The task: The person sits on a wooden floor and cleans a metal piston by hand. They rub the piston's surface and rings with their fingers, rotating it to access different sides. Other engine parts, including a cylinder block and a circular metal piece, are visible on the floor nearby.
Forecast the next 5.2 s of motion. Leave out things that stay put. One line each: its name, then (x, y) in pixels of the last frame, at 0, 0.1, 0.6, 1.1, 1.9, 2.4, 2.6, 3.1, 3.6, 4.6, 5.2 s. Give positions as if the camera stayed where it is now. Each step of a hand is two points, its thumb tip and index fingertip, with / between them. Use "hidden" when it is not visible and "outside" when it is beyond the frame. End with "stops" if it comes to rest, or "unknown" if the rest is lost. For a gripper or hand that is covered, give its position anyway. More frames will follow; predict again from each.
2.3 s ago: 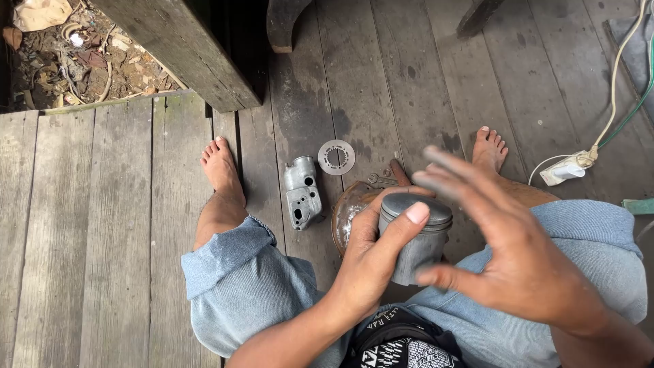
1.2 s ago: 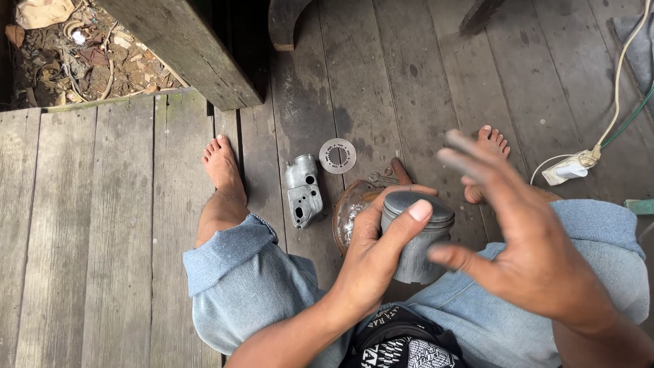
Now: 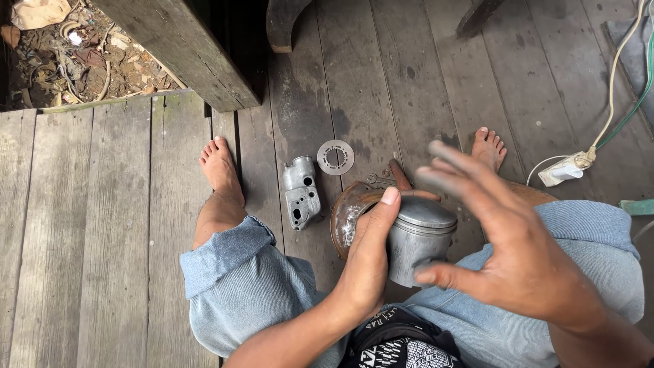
right hand: (415, 290)/(421, 175) (417, 282)/(426, 169) (417, 288)/(423, 172) (414, 291)/(421, 175) (410, 297)/(418, 179) (410, 298)/(413, 184) (415, 289)/(424, 171) (414, 292)/(423, 175) (413, 293)/(424, 175) (420, 272)/(442, 163) (410, 292)/(419, 178)

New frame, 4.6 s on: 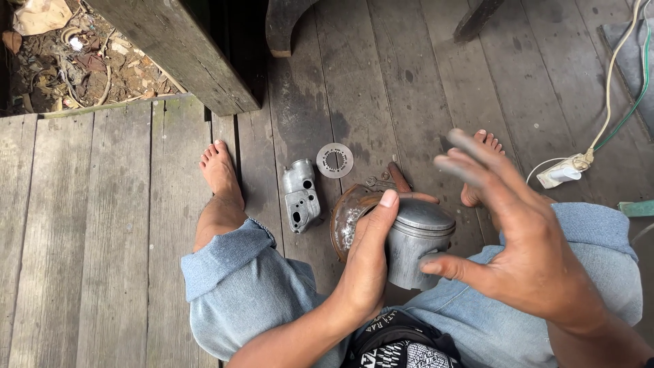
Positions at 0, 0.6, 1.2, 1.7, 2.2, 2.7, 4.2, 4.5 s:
silver metal piston: (419, 243) (420, 242) (421, 242) (422, 242) (420, 242) (420, 242) (420, 237) (404, 228)
left hand: (385, 199)/(436, 206) (385, 197)/(432, 205) (388, 197)/(437, 205) (389, 198)/(434, 207) (388, 197)/(436, 207) (386, 197)/(436, 206) (386, 192)/(435, 200) (366, 183)/(421, 189)
right hand: (419, 274)/(441, 164) (410, 294)/(418, 179) (410, 296)/(417, 179) (410, 298)/(417, 188) (419, 274)/(437, 167) (419, 279)/(430, 172) (417, 263)/(430, 156) (394, 255)/(395, 148)

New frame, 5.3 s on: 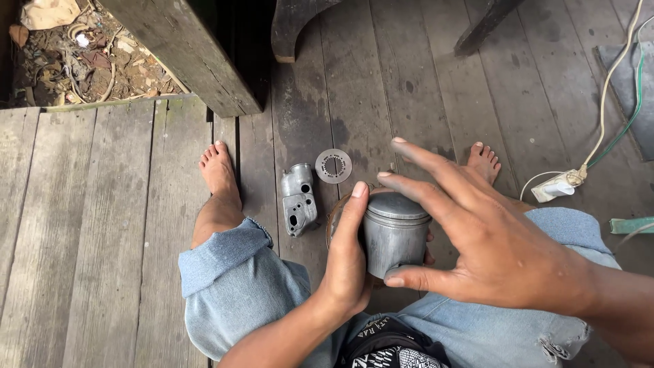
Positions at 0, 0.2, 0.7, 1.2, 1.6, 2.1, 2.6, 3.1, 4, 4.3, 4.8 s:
silver metal piston: (396, 235) (399, 237) (400, 237) (401, 238) (402, 241) (407, 242) stops
left hand: (357, 189)/(400, 199) (362, 192)/(401, 199) (358, 191)/(412, 201) (359, 192)/(413, 203) (364, 191)/(419, 204) (367, 195)/(403, 197) (366, 196)/(404, 198) (365, 197)/(402, 197) (373, 194)/(413, 197) (375, 194)/(414, 197) (375, 193)/(425, 208)
right hand: (393, 291)/(387, 181) (397, 280)/(385, 179) (399, 266)/(386, 164) (406, 268)/(385, 172) (411, 272)/(390, 169) (414, 279)/(386, 187) (412, 282)/(383, 193) (413, 272)/(386, 195) (420, 225)/(384, 199) (420, 228)/(385, 199) (425, 218)/(385, 199)

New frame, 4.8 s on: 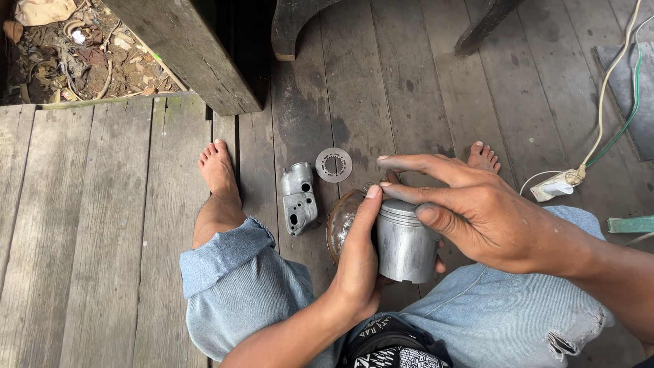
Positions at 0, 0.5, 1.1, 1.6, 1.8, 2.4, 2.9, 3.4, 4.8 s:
left hand: (374, 190)/(424, 205) (369, 189)/(424, 204) (368, 188)/(427, 206) (368, 189)/(423, 201) (369, 188)/(427, 202) (375, 189)/(420, 198) (369, 187)/(427, 211) (367, 189)/(408, 193) (365, 187)/(426, 198)
right hand: (425, 214)/(384, 195) (421, 219)/(385, 197) (421, 220)/(386, 200) (419, 229)/(388, 197) (421, 220)/(390, 200) (424, 211)/(394, 201) (422, 223)/(390, 204) (419, 248)/(386, 201) (421, 220)/(386, 194)

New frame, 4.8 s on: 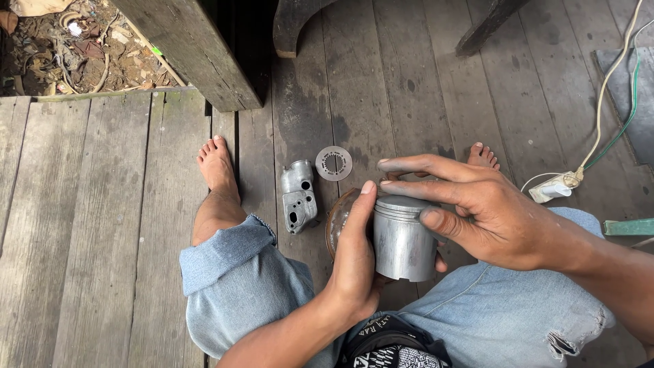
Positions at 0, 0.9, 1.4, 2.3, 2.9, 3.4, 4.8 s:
left hand: (368, 185)/(428, 197) (368, 186)/(416, 195) (367, 186)/(409, 190) (369, 186)/(430, 199) (366, 187)/(409, 191) (359, 189)/(403, 197) (357, 191)/(401, 193)
right hand: (425, 218)/(389, 192) (420, 231)/(389, 192) (421, 244)/(390, 191) (430, 213)/(390, 197) (420, 248)/(387, 191) (418, 230)/(382, 192) (415, 252)/(382, 194)

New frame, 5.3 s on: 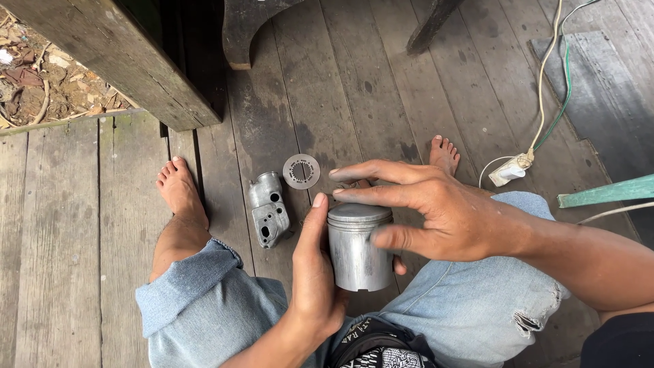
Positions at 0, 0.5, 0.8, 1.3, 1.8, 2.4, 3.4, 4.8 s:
left hand: (319, 199)/(373, 203) (318, 201)/(378, 207) (318, 201)/(377, 206) (318, 199)/(379, 207) (317, 200)/(381, 208) (322, 200)/(367, 202) (325, 198)/(384, 200) (326, 199)/(387, 205)
right hand: (376, 242)/(340, 199) (378, 225)/(342, 205) (377, 228)/(342, 204) (381, 222)/(343, 204) (381, 221)/(343, 204) (381, 237)/(343, 204) (387, 231)/(347, 202) (387, 234)/(349, 203)

